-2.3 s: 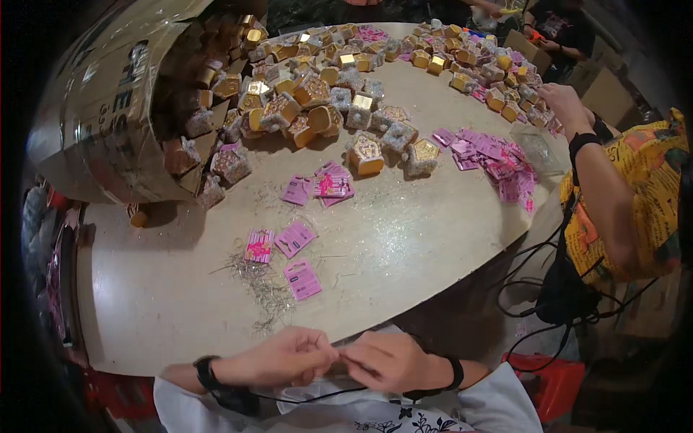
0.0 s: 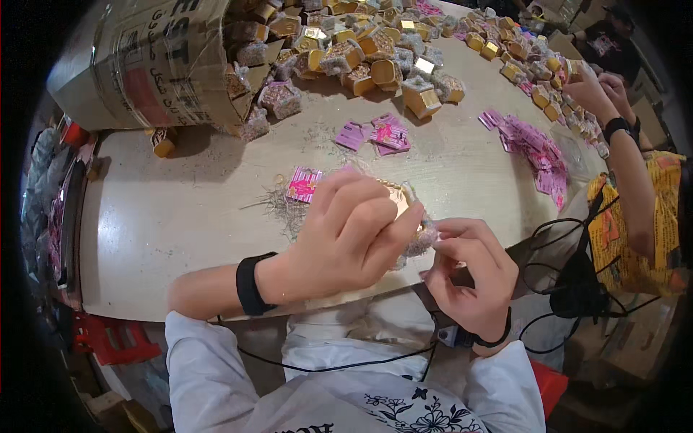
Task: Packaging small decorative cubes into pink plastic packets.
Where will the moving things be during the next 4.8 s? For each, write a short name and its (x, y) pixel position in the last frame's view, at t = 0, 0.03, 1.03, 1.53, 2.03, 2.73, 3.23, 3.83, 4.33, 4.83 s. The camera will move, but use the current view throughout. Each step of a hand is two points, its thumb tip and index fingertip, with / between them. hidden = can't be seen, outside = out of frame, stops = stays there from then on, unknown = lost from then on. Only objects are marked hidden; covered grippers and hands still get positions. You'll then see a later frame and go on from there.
gold glitter house ornament: (409, 220) (410, 222) (494, 63) hidden hidden hidden hidden hidden hidden hidden
pink card tag: (351, 229) (351, 229) (351, 229) (351, 229) (355, 205) (366, 198) (371, 219) (387, 245) (394, 286) (413, 283)
pink card tag: (430, 235) (433, 227) (479, 88) hidden hidden hidden hidden hidden hidden hidden
left hand: (393, 227)/(417, 210) (393, 230)/(418, 213) (371, 224)/(401, 160) (333, 254)/(340, 212) (343, 201)/(335, 211) (343, 198)/(343, 220) (359, 222)/(347, 229) (376, 265)/(367, 255) (368, 278)/(389, 257) (380, 275)/(391, 263)
right hand: (437, 255)/(442, 247) (435, 256)/(440, 248) (512, 81)/(473, 69) (395, 139)/(403, 124) (395, 227)/(388, 206) (416, 288)/(413, 280) (421, 278)/(421, 275) (382, 263)/(380, 253) (402, 269)/(399, 258) (410, 258)/(400, 255)

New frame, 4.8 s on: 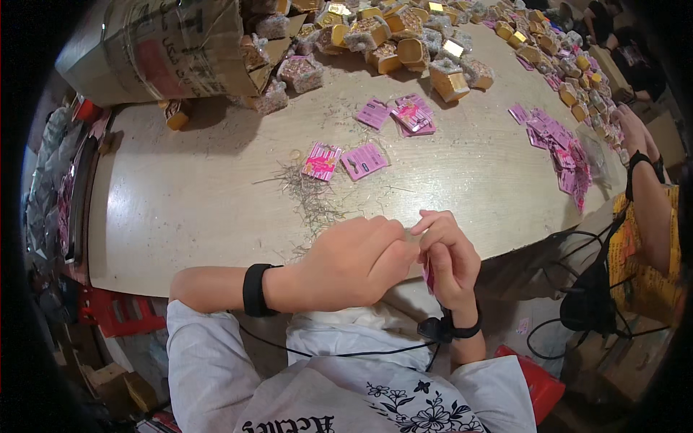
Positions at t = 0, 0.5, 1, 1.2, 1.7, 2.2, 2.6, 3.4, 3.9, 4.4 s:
gold glitter house ornament: (448, 81) (448, 81) (448, 81) (448, 81) (449, 78) (472, 105) (466, 191) (457, 195) (450, 186) (445, 191)
pink card tag: (429, 273) (450, 261) (469, 250) (476, 246) (469, 248) (482, 256) hidden hidden hidden (472, 279)
left hand: (395, 262)/(408, 250) (392, 283)/(414, 270) (437, 239)/(419, 242) (436, 161)/(436, 139) (436, 84)/(468, 79) (482, 119)/(470, 90) (469, 157)/(479, 179) (465, 178)/(451, 175) (466, 187)/(429, 155) (462, 218)/(425, 152)
right hand: (428, 246)/(418, 243) (417, 285)/(416, 283) (440, 239)/(443, 229) (459, 230)/(459, 230) (474, 227)/(472, 231) (490, 225)/(487, 225) (476, 231)/(482, 220) (479, 241)/(485, 230) (474, 237)/(479, 230) (472, 234)/(462, 236)

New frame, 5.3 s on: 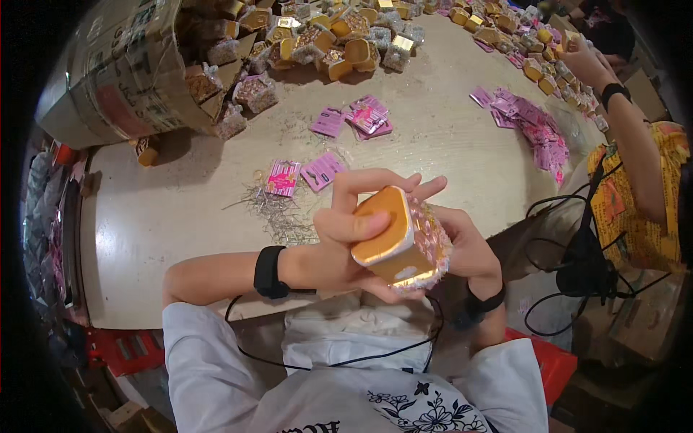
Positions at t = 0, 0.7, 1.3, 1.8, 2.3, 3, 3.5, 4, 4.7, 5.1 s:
gold glitter house ornament: (401, 238) (500, 30) hidden hidden hidden hidden hidden hidden hidden hidden
gold glitter house ornament: (398, 53) (398, 53) (384, 47) (341, 287) (327, 260) (318, 257) stops
pink card tag: (323, 170) (323, 170) (323, 170) (323, 170) (323, 170) (334, 171) (363, 158) (341, 199) hidden hidden
left hand: (418, 289)/(394, 181) (400, 141)/(373, 71) (341, 222)/(340, 168) (343, 304)/(351, 264) (330, 289)/(329, 248) (333, 188)/(322, 151) (352, 176)/(356, 164) (343, 220)/(366, 201) (362, 292)/(383, 277) (371, 318)/(365, 328)
right hand: (409, 266)/(396, 197) (520, 36)/(479, 28) (378, 60)/(393, 34) (397, 202)/(385, 180) (369, 237)/(358, 207) (407, 280)/(402, 279) (406, 223)/(412, 202) (401, 211)/(391, 198) (402, 291)/(395, 283) (405, 305)/(387, 302)

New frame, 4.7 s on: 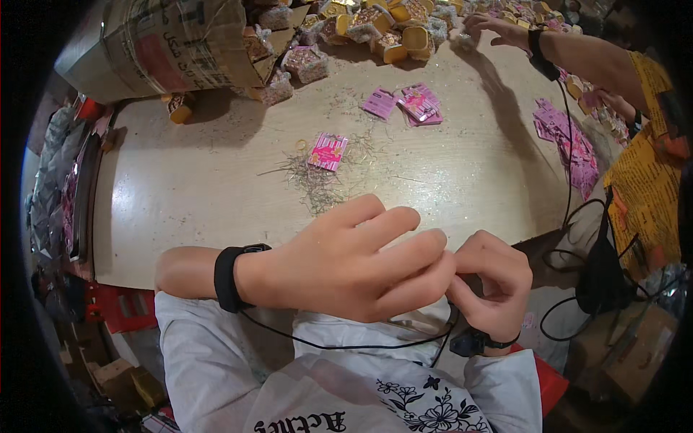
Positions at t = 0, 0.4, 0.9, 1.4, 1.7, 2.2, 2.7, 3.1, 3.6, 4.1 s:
gold glitter house ornament: (360, 231) (360, 231) (360, 231) (360, 231) (360, 231) (368, 231) (380, 230) (372, 222) (373, 225) (379, 226)
pink card tag: hidden hidden (405, 290) (389, 281) (387, 276) (385, 267) (391, 259) (396, 254) (405, 259) (414, 264)
left hand: (409, 270)/(436, 255) (414, 297)/(408, 306) (397, 321)/(411, 318) (372, 310)/(365, 317) (380, 308)/(365, 307) (365, 255)/(367, 196) (355, 267)/(370, 200) (357, 253)/(372, 202) (359, 260)/(381, 212) (376, 263)/(391, 213)
right hand: (443, 275)/(440, 265) (448, 288)/(432, 283) (422, 316)/(422, 318) (405, 305)/(401, 297) (387, 307)/(381, 291) (400, 242)/(402, 237) (399, 241)/(401, 231) (402, 246)/(405, 235) (407, 251)/(412, 241) (414, 257)/(421, 248)

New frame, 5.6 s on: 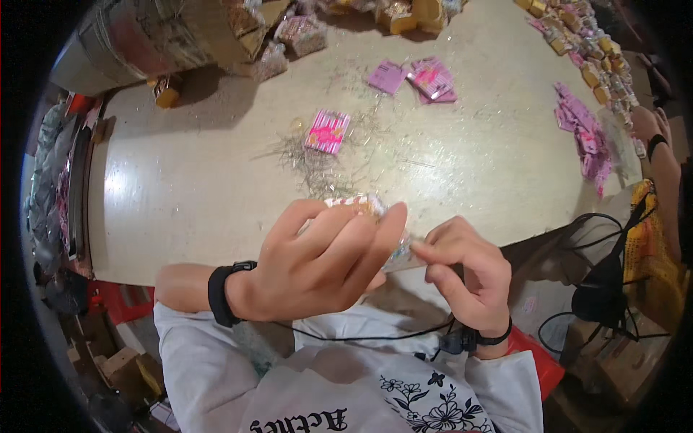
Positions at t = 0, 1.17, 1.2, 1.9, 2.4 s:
left hand: (398, 265)/(393, 213) (345, 204)/(350, 183) (343, 199)/(347, 185) (343, 211)/(345, 197) (226, 40)/(270, 82)
right hand: (423, 266)/(419, 249) (487, 175)/(460, 157) (466, 194)/(451, 186) (411, 398)/(432, 399) (295, 320)/(299, 220)

